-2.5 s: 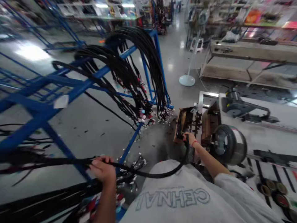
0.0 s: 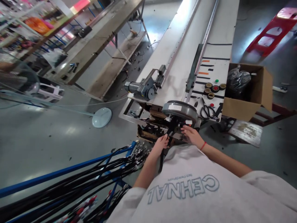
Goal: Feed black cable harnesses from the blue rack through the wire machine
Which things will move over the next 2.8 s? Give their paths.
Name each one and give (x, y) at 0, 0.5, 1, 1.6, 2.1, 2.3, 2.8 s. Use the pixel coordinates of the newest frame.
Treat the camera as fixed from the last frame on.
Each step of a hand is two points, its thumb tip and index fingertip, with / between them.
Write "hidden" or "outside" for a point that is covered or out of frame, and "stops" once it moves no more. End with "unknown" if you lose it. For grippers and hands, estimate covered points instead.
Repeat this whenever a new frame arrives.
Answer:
black cable harness with connectors: (169, 133) (179, 125) (182, 107) (169, 122) (170, 120) (173, 125) (173, 128)
left hand: (169, 132)/(168, 138) (180, 112)/(177, 116) (178, 113)/(177, 118) (166, 118)/(166, 122) (166, 119)/(167, 122) (171, 126)/(173, 128) (174, 128)/(176, 128)
right hand: (182, 130)/(182, 127) (191, 97)/(188, 102) (184, 96)/(185, 97) (172, 122)/(172, 120) (172, 120)/(172, 123) (176, 118)/(176, 124) (167, 120)/(170, 122)

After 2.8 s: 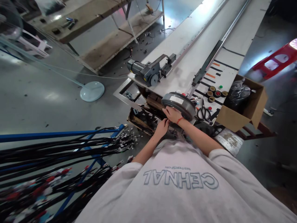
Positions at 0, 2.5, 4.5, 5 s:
black cable harness with connectors: (168, 121) (174, 99) (166, 127) (170, 119)
left hand: (168, 121)/(170, 122) (178, 113)/(176, 111) (165, 135)/(163, 137) (168, 120)/(168, 127)
right hand: (164, 112)/(166, 114) (199, 82)/(195, 80) (200, 114)/(202, 110) (210, 107)/(216, 111)

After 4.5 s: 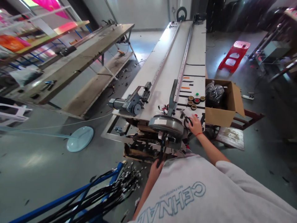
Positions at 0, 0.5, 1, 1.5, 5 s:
black cable harness with connectors: (162, 147) (163, 139) (163, 143) (162, 147) hidden
left hand: (164, 157)/(163, 160) (162, 141)/(164, 148) (161, 146)/(163, 151) (161, 161)/(162, 162) unknown
right hand: (190, 122)/(190, 118) (196, 112)/(203, 114) stops

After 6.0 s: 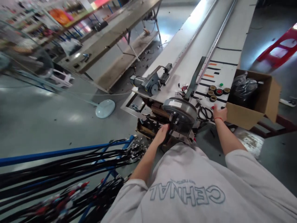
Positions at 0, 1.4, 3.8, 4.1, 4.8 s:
black cable harness with connectors: (171, 127) (172, 128) (175, 125) (174, 121) (166, 115)
black scissors: (204, 111) (204, 111) (204, 111) (204, 113) (206, 120)
left hand: (170, 129)/(172, 130) (170, 133)/(171, 138) (170, 123)/(174, 125) (176, 123)/(175, 120) (168, 114)/(164, 113)
right hand: (214, 105)/(223, 108) (216, 104)/(223, 108) (185, 91)/(187, 92) (171, 93)/(172, 94) (201, 124)/(198, 126)

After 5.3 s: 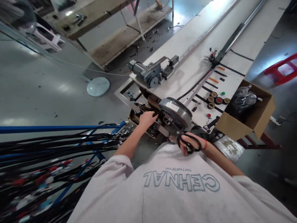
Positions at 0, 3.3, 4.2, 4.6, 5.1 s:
black cable harness with connectors: (158, 113) (176, 123) (171, 126) (167, 127) (164, 122)
black scissors: (187, 142) (198, 119) stops
left hand: (159, 116)/(156, 118) (175, 122)/(177, 127) (171, 129)/(171, 131) (168, 130)/(165, 136) (162, 126)/(160, 133)
right hand: (181, 132)/(185, 143) (233, 87)/(234, 85) (217, 101)/(219, 98) (217, 99)/(219, 95) (167, 131)/(166, 124)

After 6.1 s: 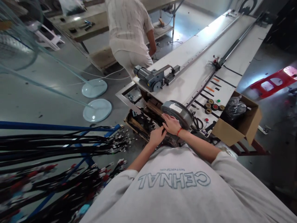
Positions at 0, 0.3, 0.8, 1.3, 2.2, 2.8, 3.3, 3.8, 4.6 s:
black cable harness with connectors: (164, 128) (166, 128) (164, 131) (162, 133) (164, 133) (166, 129) (157, 137) (159, 134) (158, 131)
left hand: (165, 130)/(164, 130) (165, 133)/(165, 136) (164, 133)/(163, 137) (158, 141)/(158, 144) (160, 140)/(159, 143) (164, 129)/(164, 136) (155, 148)/(151, 151) (154, 141)/(153, 144) (154, 136)/(153, 134)
right hand: (163, 126)/(160, 116) (197, 121)/(202, 116) (208, 118)/(215, 123) stops

